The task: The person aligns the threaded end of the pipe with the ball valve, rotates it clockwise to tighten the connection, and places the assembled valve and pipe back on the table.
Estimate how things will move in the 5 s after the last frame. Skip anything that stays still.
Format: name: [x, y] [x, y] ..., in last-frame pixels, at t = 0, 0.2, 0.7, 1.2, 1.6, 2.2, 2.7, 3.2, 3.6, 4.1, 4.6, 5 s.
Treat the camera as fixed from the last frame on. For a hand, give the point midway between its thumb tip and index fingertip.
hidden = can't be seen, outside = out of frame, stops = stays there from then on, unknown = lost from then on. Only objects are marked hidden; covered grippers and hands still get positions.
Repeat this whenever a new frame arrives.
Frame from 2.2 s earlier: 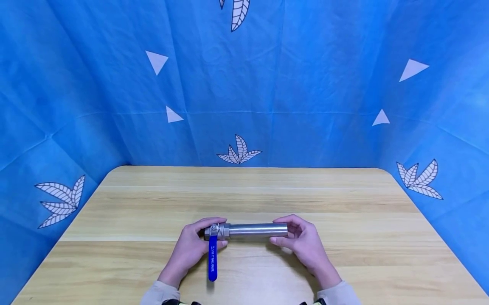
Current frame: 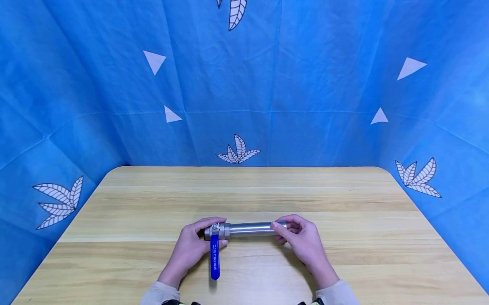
right hand: [271, 226] [270, 225] [269, 231] [269, 235] [269, 235] [269, 231] [269, 228] [269, 227] [269, 226] [268, 231] stops

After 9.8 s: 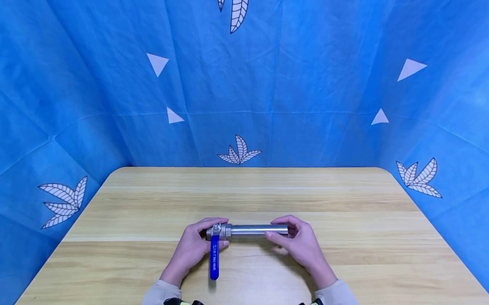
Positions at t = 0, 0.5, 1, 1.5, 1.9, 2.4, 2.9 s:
steel ball valve with blue handle: [218, 233] [217, 233] [219, 233] [220, 233] [223, 229] [226, 228] [226, 224]
right hand: [266, 230] [266, 232] [267, 230] [270, 228] [270, 226] [272, 226] [275, 222]

